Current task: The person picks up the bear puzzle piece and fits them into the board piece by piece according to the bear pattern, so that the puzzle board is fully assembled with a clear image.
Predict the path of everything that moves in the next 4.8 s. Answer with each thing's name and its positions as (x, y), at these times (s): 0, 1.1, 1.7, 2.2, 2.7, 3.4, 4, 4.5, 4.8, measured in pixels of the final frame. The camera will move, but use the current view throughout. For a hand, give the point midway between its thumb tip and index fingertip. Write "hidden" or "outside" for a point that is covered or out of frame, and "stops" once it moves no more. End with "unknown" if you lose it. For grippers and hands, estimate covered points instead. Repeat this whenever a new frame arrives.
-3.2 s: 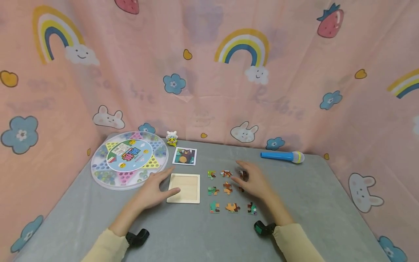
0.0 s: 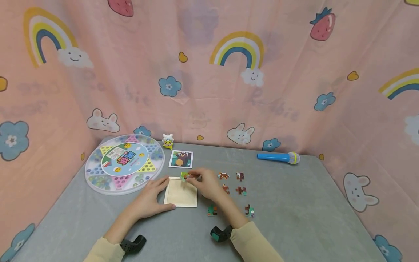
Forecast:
light green corner puzzle piece: (185, 176) (174, 183) stops
right hand: (193, 176) (183, 182) (182, 181) (182, 183) (195, 177) (232, 168) (231, 176) stops

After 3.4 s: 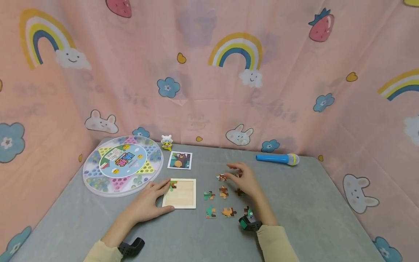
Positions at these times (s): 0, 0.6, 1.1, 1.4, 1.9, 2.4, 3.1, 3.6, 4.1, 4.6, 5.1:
brown and white bear face puzzle piece: (222, 178) (222, 177) (222, 177) (223, 176) (228, 167) (230, 161) (216, 166) (198, 170) (184, 176) (181, 183) (180, 185)
right hand: (231, 169) (230, 177) (229, 177) (230, 177) (234, 167) (236, 162) (222, 166) (203, 170) (189, 177) (188, 182) (189, 184)

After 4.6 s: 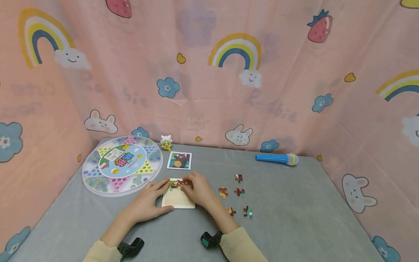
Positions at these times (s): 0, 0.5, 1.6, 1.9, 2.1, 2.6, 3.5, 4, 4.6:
left hand: (179, 193) (179, 193) (188, 195) (189, 195) unknown
right hand: (188, 183) (188, 184) (188, 184) (188, 184) (188, 183) (188, 183) (194, 178) (220, 171) (249, 169)

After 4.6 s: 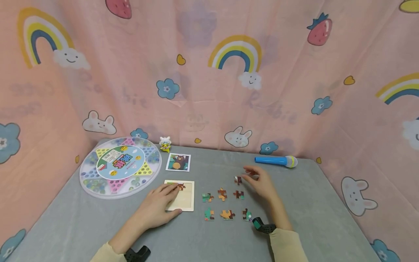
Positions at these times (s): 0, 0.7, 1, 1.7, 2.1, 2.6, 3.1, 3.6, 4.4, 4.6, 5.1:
dark brown corner puzzle piece: (238, 180) (238, 180) (238, 180) (238, 180) (240, 178) (241, 176) (240, 175) (233, 172) (203, 176) (195, 178) (189, 185)
right hand: (249, 171) (248, 178) (246, 179) (246, 179) (247, 177) (249, 175) (248, 175) (240, 172) (210, 175) (203, 177) (197, 184)

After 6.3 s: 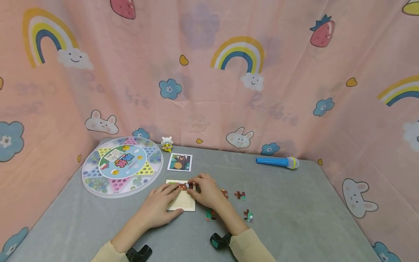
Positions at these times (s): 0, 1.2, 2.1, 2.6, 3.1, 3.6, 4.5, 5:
green and brown edge puzzle piece: (209, 197) (209, 197) (209, 197) (209, 197) (208, 196) (210, 188) (210, 182) (194, 180)
left hand: (189, 197) (180, 195) (178, 195) stops
right hand: (194, 187) (209, 178) (216, 196) (217, 197) (216, 196) (218, 188) (217, 182) (201, 181)

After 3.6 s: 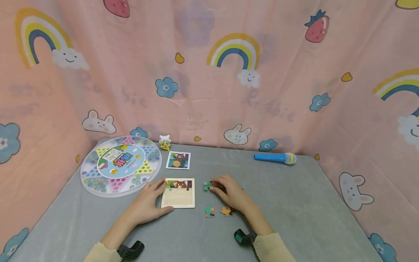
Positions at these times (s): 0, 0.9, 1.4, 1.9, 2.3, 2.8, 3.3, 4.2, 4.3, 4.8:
green and brown edge puzzle piece: (209, 186) (208, 179) (192, 177) (173, 188) (172, 191) stops
right hand: (216, 185) (216, 179) (199, 179) (182, 188) (180, 190) (180, 189) (180, 190) (181, 191) (182, 190) (194, 182)

